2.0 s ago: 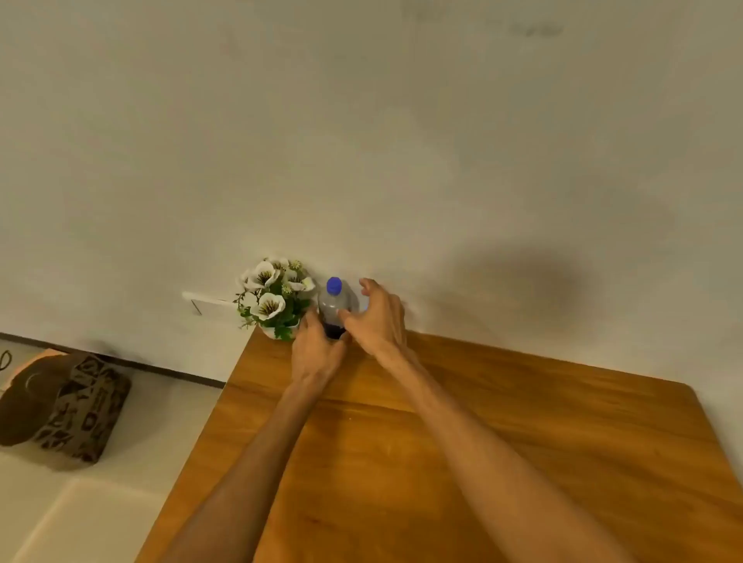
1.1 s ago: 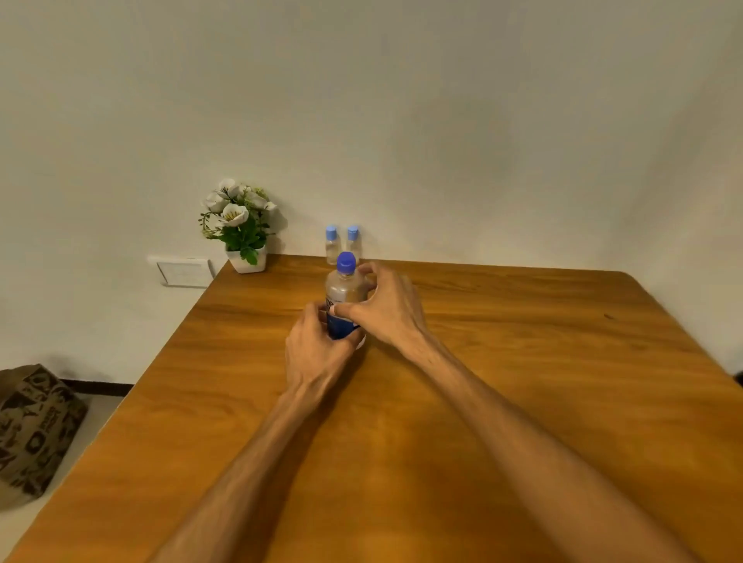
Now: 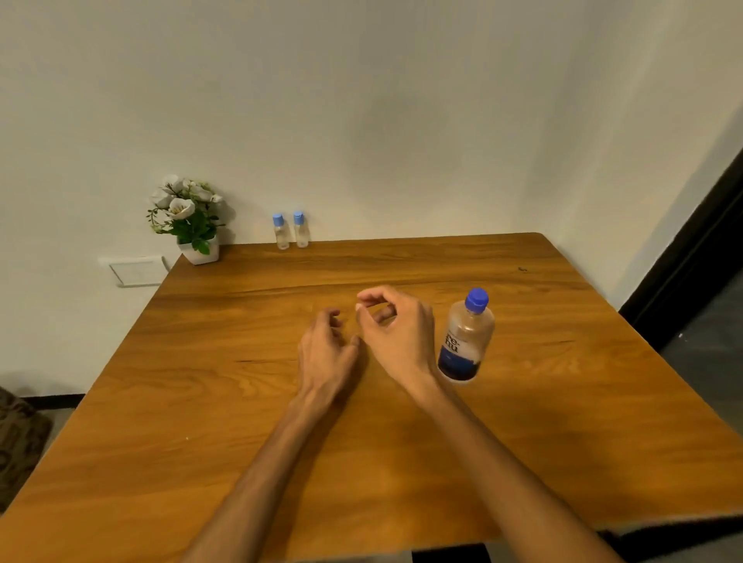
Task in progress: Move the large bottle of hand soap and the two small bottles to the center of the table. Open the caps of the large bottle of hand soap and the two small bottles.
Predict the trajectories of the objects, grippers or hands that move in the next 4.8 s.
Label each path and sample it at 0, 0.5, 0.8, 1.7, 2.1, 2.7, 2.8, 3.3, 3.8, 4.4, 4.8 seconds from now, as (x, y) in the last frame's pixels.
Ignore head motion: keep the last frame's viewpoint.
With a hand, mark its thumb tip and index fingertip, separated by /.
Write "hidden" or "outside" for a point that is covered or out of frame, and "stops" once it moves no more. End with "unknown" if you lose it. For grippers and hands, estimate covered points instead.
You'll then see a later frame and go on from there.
large clear soap bottle with blue label: (467, 339) (467, 339) (467, 339) (467, 339) (467, 339) (467, 339) (467, 339) (468, 345) (498, 379) (527, 386) (534, 389)
dark blue bottle cap: (477, 300) (477, 300) (477, 300) (477, 300) (477, 300) (477, 300) (477, 300) (480, 300) (509, 335) (464, 344) (473, 378)
small clear bottle: (302, 234) (302, 234) (302, 234) (374, 385) (378, 396) (402, 407) (407, 408) (412, 417) stops
small clear bottle: (281, 237) (281, 237) (282, 235) (330, 382) stops
small light blue cap: (298, 217) (298, 217) (301, 219) (373, 362) (375, 371) (401, 384) (404, 384) (400, 384) stops
small light blue cap: (277, 219) (277, 219) (279, 220) (329, 360) stops
left hand: (361, 329)/(340, 312) (290, 239)/(269, 234) (288, 237)/(278, 231) (342, 389)/(330, 372) (370, 400)/(361, 381) (410, 399)/(404, 374) (417, 400)/(400, 361) (492, 306)/(486, 278) (536, 343)/(537, 317) (483, 346)/(462, 338) (485, 383)/(466, 351)
right hand: (358, 309)/(360, 295) (297, 235)/(312, 223) (301, 233)/(305, 232) (357, 389)/(372, 368) (372, 395)/(378, 384) (399, 417)/(398, 389) (401, 423)/(402, 386) (457, 340)/(484, 297) (491, 365)/(507, 328) (512, 380)/(551, 336) (541, 393)/(596, 351)

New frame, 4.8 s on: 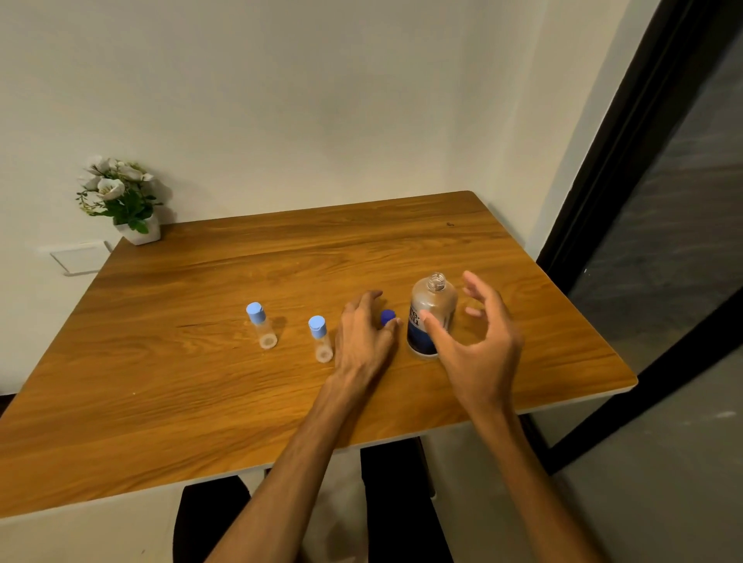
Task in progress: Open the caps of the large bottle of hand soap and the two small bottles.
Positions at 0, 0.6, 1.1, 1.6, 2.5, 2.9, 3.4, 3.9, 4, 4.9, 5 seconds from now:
small clear bottle: (322, 348) (312, 347) (320, 356) (326, 352) (330, 345) stops
small clear bottle: (265, 334) (265, 334) (265, 334) (265, 334) (265, 334) (265, 334) (262, 337) (258, 365) (259, 370) (264, 363) (262, 364)
small light blue cap: (317, 326) (310, 328) (315, 338) (323, 331) (306, 349) (316, 341) stops
small light blue cap: (255, 312) (255, 312) (255, 312) (255, 312) (255, 312) (255, 312) (251, 315) (245, 345) (244, 353) (228, 327) (227, 344)
left hand: (397, 319)/(383, 295) (310, 340)/(313, 309) (337, 329)/(323, 330) (347, 317)/(328, 313) (311, 356)/(306, 344) (305, 352)/(294, 333) (262, 325)/(253, 314) (267, 340)/(246, 340) (273, 338)/(260, 326) (241, 324)/(228, 328) (240, 339)/(230, 340)
right hand: (424, 315)/(468, 276) (309, 349)/(311, 324) (331, 362)/(328, 345) (330, 357)/(328, 349) (317, 359)/(332, 341) (324, 356)/(354, 324) (261, 352)/(264, 313) (255, 372)/(252, 368) (262, 373)/(257, 373) (247, 376)/(261, 360) (245, 380)/(261, 362)

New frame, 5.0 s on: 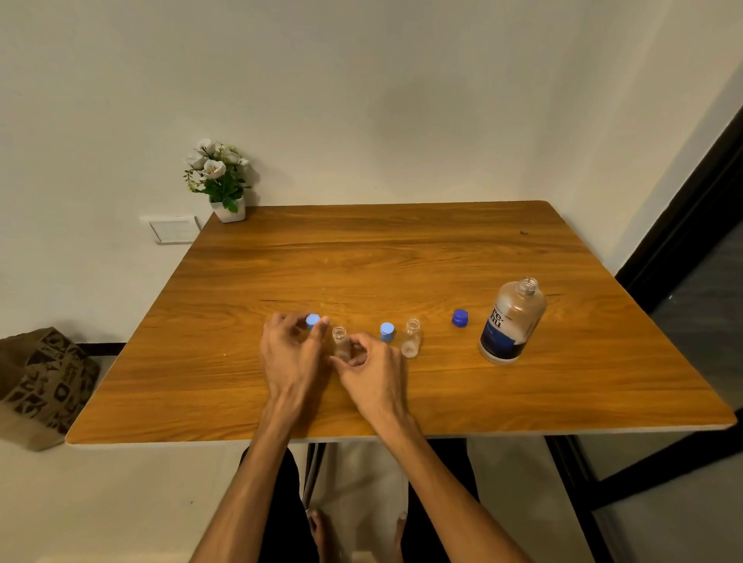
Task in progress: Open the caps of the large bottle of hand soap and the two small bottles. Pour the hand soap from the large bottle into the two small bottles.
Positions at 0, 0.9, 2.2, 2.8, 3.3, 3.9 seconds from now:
large clear soap bottle with blue label: (512, 320) (512, 320) (501, 243) (493, 239) stops
small clear bottle: (411, 338) (411, 338) (428, 298) (418, 298) stops
small light blue cap: (312, 320) (316, 338) stops
left hand: (324, 318)/(313, 318) (426, 344)/(406, 309) (446, 310)/(417, 280) (434, 310)/(407, 283) stops
right hand: (326, 357)/(341, 342) (519, 333)/(557, 318) (500, 272)/(507, 205) (497, 262)/(493, 199) (498, 255)/(491, 194) (497, 254)/(491, 192)

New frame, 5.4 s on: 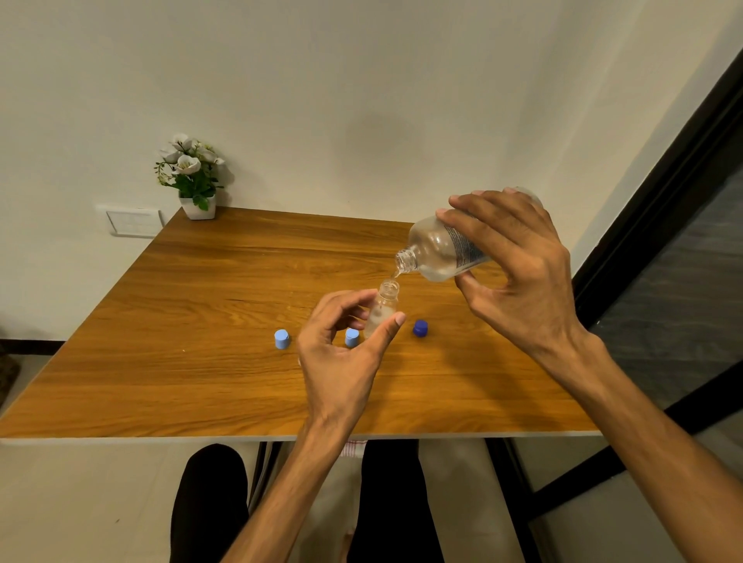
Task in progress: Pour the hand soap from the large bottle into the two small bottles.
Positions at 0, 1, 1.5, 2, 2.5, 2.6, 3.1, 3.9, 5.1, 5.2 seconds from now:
large clear soap bottle with blue label: (460, 240) (455, 248) (454, 251) (452, 257) (454, 274) (452, 287) (442, 327) (415, 300) (414, 256) (413, 254)
small clear bottle: (383, 306) (382, 308) (383, 309) (384, 311) (391, 318) (394, 321) (398, 334) (392, 339) stops
small clear bottle: (307, 350) (307, 350) (307, 350) (307, 350) (307, 350) (307, 350) (307, 350) (308, 344) (338, 313) (337, 313)
left hand: (396, 319)/(373, 295) (399, 318)/(376, 293) (400, 317)/(378, 294) (399, 321)/(376, 297) (405, 327)/(384, 305) (408, 331)/(388, 308) (407, 346)/(393, 324) (328, 342)/(310, 327) (365, 324)/(337, 303) (365, 324)/(337, 303)
right hand: (463, 260)/(457, 206) (456, 267)/(451, 215) (456, 270)/(449, 218) (456, 275)/(450, 225) (456, 295)/(453, 246) (453, 309)/(454, 257) (428, 347)/(452, 303) (402, 326)/(423, 270) (417, 278)/(412, 221) (417, 278)/(412, 219)

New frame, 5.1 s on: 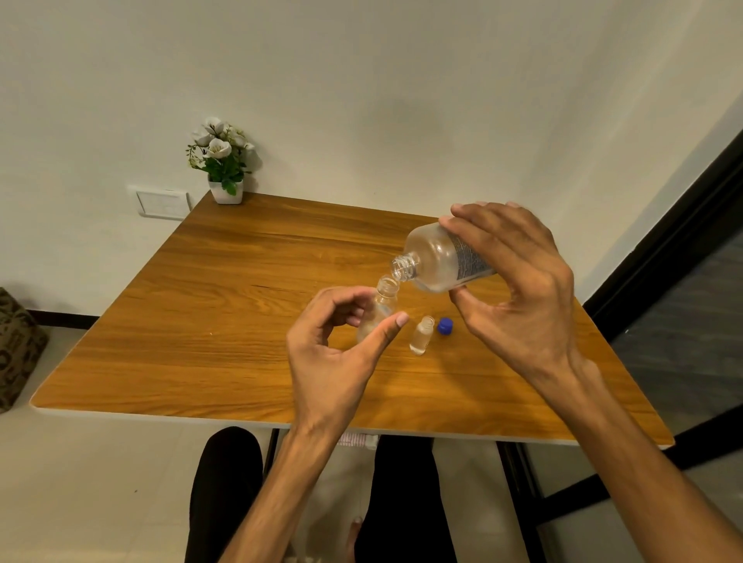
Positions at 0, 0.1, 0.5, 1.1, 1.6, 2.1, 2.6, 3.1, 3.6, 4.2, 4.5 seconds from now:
large clear soap bottle with blue label: (455, 253) (454, 251) (453, 249) (451, 247) (454, 246) (456, 243) (455, 240) (454, 238) stops
right hand: (456, 276)/(457, 217) (457, 276)/(458, 215) (457, 270)/(458, 213) (458, 266)/(452, 213) (460, 265)/(456, 212) (464, 261)/(454, 210) (462, 261)/(452, 209) (461, 259)/(450, 208) (458, 256)/(446, 208) (454, 255)/(441, 208) (454, 254)/(440, 210)

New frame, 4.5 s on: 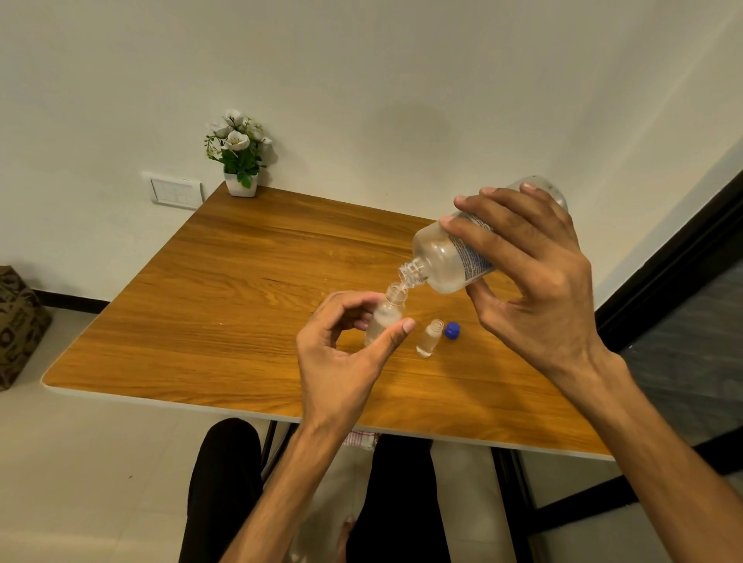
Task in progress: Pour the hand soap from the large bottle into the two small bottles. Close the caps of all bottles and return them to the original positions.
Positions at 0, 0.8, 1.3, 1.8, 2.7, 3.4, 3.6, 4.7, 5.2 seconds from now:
large clear soap bottle with blue label: (471, 240) (469, 239) (467, 238) (466, 238) (490, 301) (486, 348) (488, 350) (505, 349) (505, 352)
dark blue bottle cap: (452, 331) (452, 331) (452, 331) (452, 331) (452, 331) (452, 331) (452, 331) (525, 287) (530, 312)
small clear bottle: (388, 315) (386, 315) (386, 315) (385, 315) (400, 315) (377, 337) stops
left hand: (408, 326)/(382, 301) (407, 327)/(382, 303) (407, 327)/(381, 303) (407, 328)/(382, 303) (416, 329)/(395, 305) (387, 349)/(376, 329) (398, 349)/(368, 312) (532, 299)/(518, 291) (546, 318)/(530, 302)
right hand: (473, 259)/(464, 214) (470, 258)/(460, 211) (470, 255)/(457, 213) (467, 255)/(453, 214) (461, 325)/(507, 269) (462, 355)/(505, 325) (464, 356)/(508, 327) (487, 353)/(525, 328) (487, 356)/(523, 328)

